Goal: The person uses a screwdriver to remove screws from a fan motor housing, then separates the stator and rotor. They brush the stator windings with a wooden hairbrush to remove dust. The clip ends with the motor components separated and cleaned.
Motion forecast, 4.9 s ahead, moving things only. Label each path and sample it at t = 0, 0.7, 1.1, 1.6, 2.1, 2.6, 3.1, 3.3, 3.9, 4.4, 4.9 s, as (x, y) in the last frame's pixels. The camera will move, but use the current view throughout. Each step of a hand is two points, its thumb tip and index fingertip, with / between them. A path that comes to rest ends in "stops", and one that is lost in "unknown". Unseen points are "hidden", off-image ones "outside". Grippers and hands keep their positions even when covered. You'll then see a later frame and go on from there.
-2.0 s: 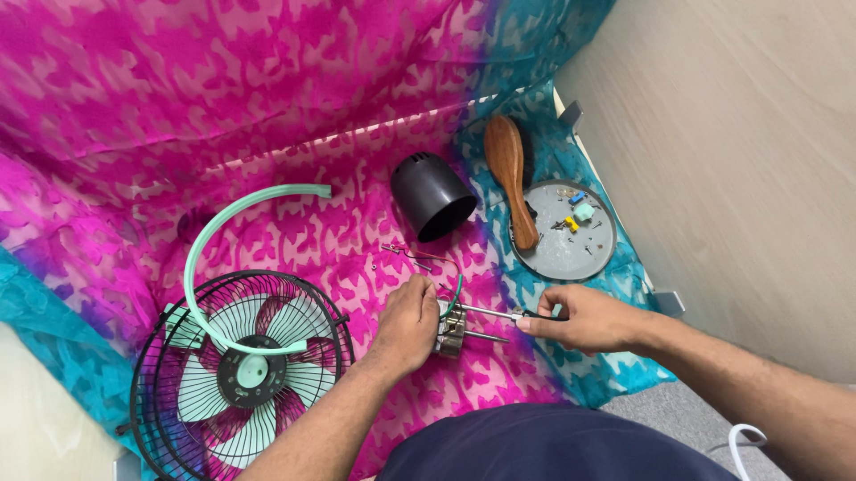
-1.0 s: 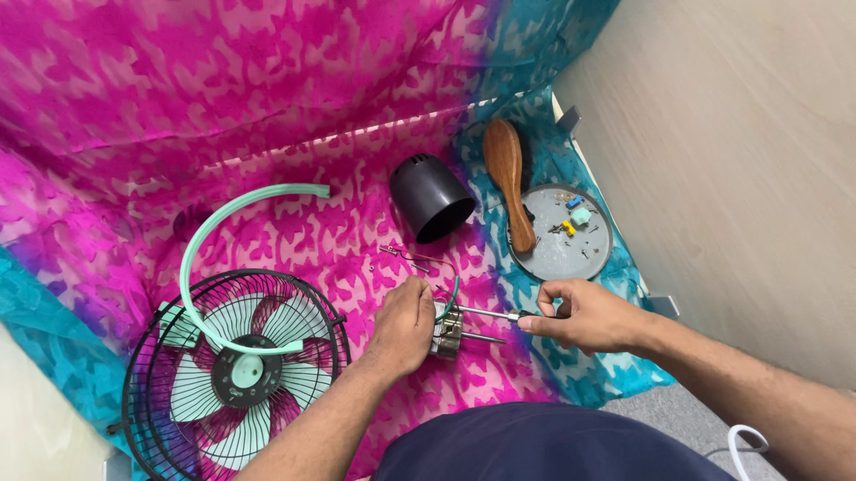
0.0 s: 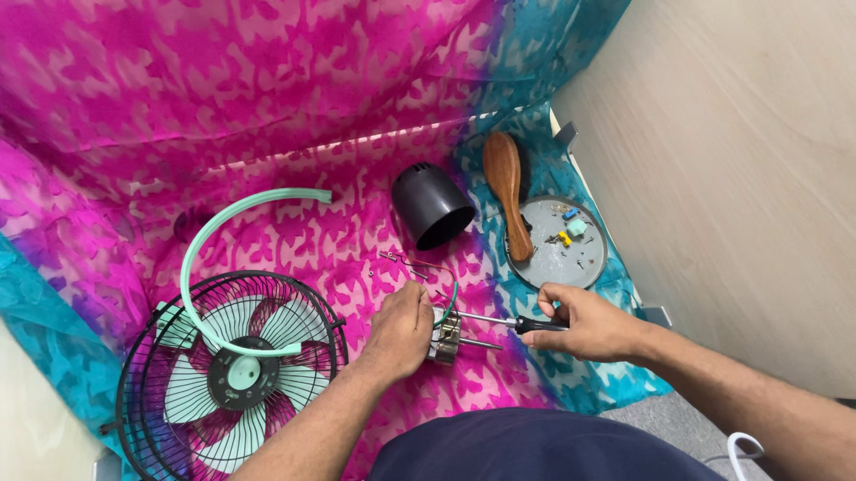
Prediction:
black-handled screwdriver: (515, 323) (507, 327) (504, 300) (454, 296) (499, 326) (526, 332) (514, 332) stops
left hand: (427, 299)/(422, 300) (430, 304)/(426, 304) (424, 311)/(423, 307) (443, 321)/(424, 302) (448, 314)/(418, 291) (451, 308)/(422, 300) (447, 311)/(424, 305) stops
right hand: (522, 330)/(552, 329) (514, 330)/(538, 338) (507, 328)/(520, 335) (459, 320)/(463, 323) (502, 326)/(524, 352) (528, 331)/(557, 360) (515, 335)/(546, 356) (515, 336)/(547, 356) (516, 334)/(548, 362) (519, 329)/(555, 356) (514, 339)/(545, 351)

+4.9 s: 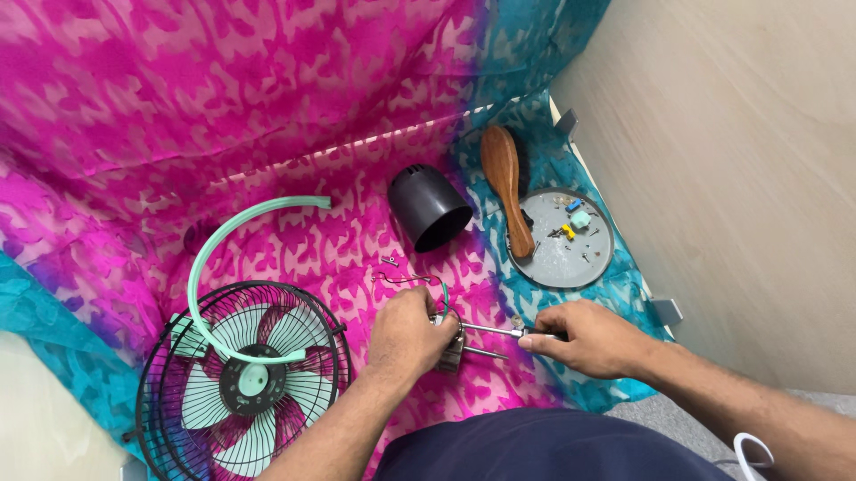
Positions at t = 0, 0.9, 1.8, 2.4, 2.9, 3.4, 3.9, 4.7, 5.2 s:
right hand: (522, 341)/(556, 352) (528, 341)/(551, 358) (526, 346)/(549, 366) (526, 345)/(549, 369) (526, 344)/(552, 364) (531, 347)/(539, 336) (529, 345)/(542, 351) (527, 344)/(537, 348) (532, 338)/(531, 315)

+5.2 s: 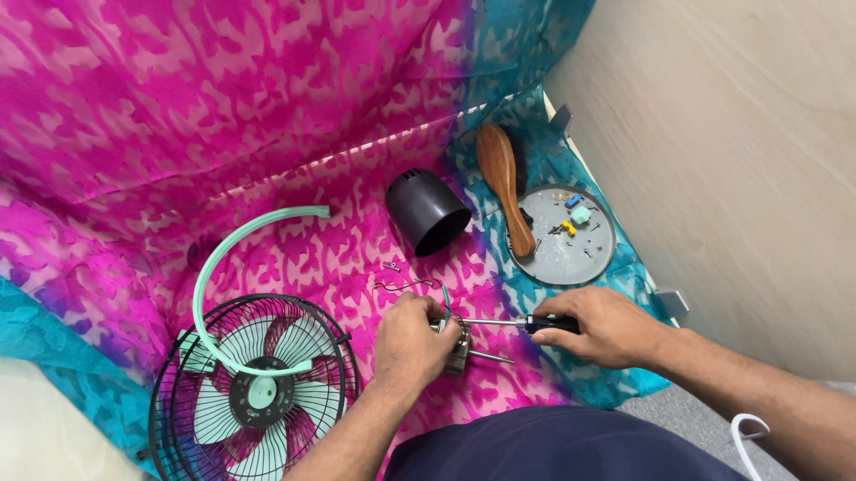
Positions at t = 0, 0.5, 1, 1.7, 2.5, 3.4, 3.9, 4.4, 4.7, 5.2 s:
black-handled screwdriver: (526, 323) (528, 331) (527, 347) (528, 340) (517, 330) stops
left hand: (452, 321)/(439, 317) (455, 323)/(449, 310) (455, 323)/(442, 316) (453, 327)/(450, 311) (444, 322)/(431, 320) (442, 331)/(426, 318) (442, 330)/(427, 318) (444, 332)/(429, 321) (432, 320)/(431, 319) (423, 319)/(416, 325)
right hand: (536, 340)/(536, 316) (537, 343)/(538, 328) (533, 353)/(554, 371) (533, 355)/(538, 343) (522, 322)/(549, 342) (529, 321)/(548, 326) (524, 324)/(548, 329) (521, 334)/(550, 330) (522, 318)/(548, 339) (522, 338)/(545, 325)

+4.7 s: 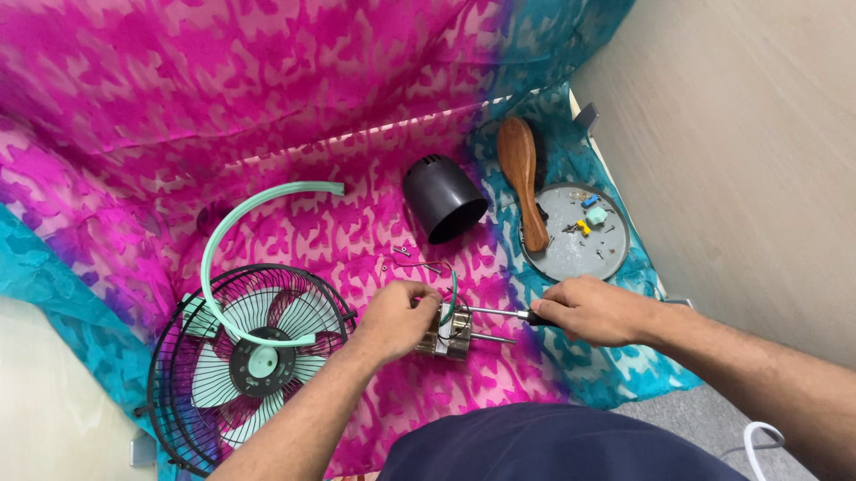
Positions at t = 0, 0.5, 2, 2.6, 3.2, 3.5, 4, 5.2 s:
black-handled screwdriver: (528, 315) (525, 311) (532, 302) (531, 305) (522, 304) (523, 304) (523, 305) (489, 287)
right hand: (530, 304)/(554, 327) (529, 323)/(552, 313) (534, 310)/(566, 308) (529, 320)/(557, 304) (524, 314)/(550, 304) (523, 295)/(555, 318) (525, 296)/(559, 319) (485, 308)/(492, 316)

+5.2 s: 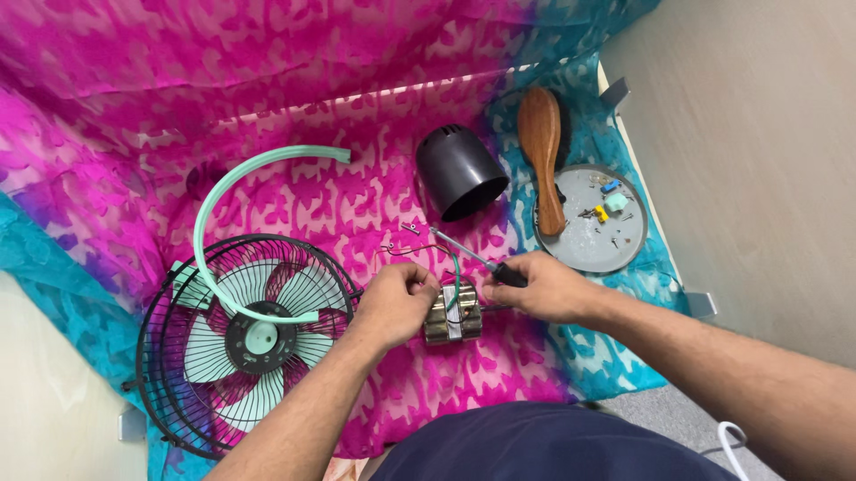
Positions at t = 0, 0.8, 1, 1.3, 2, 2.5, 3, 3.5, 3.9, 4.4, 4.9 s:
black-handled screwdriver: (494, 269) (461, 264) (463, 263) (467, 261) (465, 263) (463, 265) (461, 269) (466, 272) (481, 260) (484, 243) (444, 214)
left hand: (432, 287)/(432, 293) (434, 290)/(435, 293) (436, 296)/(435, 296) (439, 300)/(434, 285) (438, 299)/(432, 290) (440, 300)/(436, 292) (436, 294)/(430, 296) (441, 289)/(435, 289) (434, 285)/(427, 288) (421, 267)/(426, 282) (418, 245)/(418, 252)
right hand: (489, 290)/(495, 299) (463, 291)/(463, 293) (463, 292)/(463, 293) (465, 289)/(466, 295) (464, 289)/(468, 296) (463, 291)/(466, 298) (461, 295)/(465, 301) (466, 297)/(468, 305) (477, 287)/(484, 296) (479, 276)/(483, 272) (440, 242)/(441, 238)

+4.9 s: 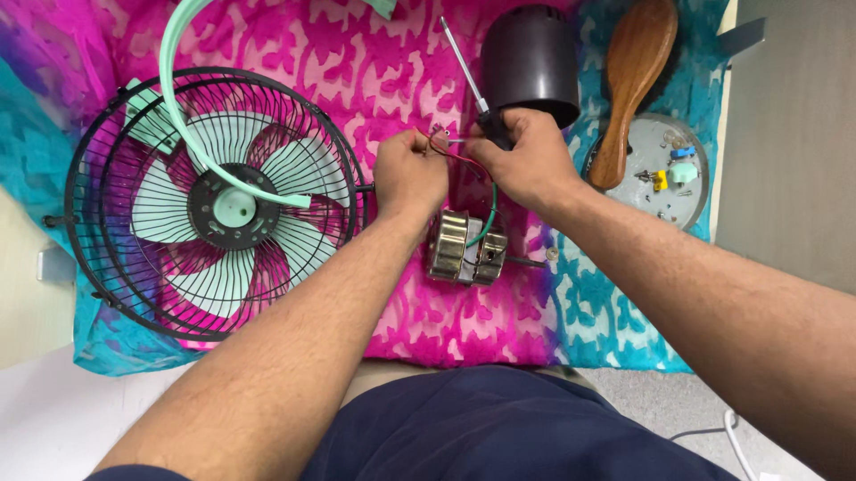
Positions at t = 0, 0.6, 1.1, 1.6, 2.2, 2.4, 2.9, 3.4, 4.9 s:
black-handled screwdriver: (486, 112) (557, 188) (544, 200) (589, 158) (569, 159) (547, 170) (536, 186) (535, 217) (599, 143)
metal fan motor with wires: (467, 250) (468, 229) (461, 222) (537, 148) (490, 199) (487, 210) (481, 218) (491, 209) outside
long metal screw: (456, 140) (454, 105) stops
left hand: (439, 141)/(436, 151) (500, 264)/(450, 176) (481, 261)/(461, 173) (558, 215)/(534, 81) (507, 208)/(498, 155) (490, 221)/(488, 187) (491, 227)/(481, 190) (512, 221)/(505, 191) (520, 9)/outside
right hand: (469, 146)/(471, 141) (541, 210)/(550, 214) (518, 212)/(522, 233) (598, 140)/(529, 133) (509, 218)/(536, 185) (494, 244)/(519, 200) (493, 251)/(509, 209) (512, 235)/(520, 252) (592, 186)/(571, 133)

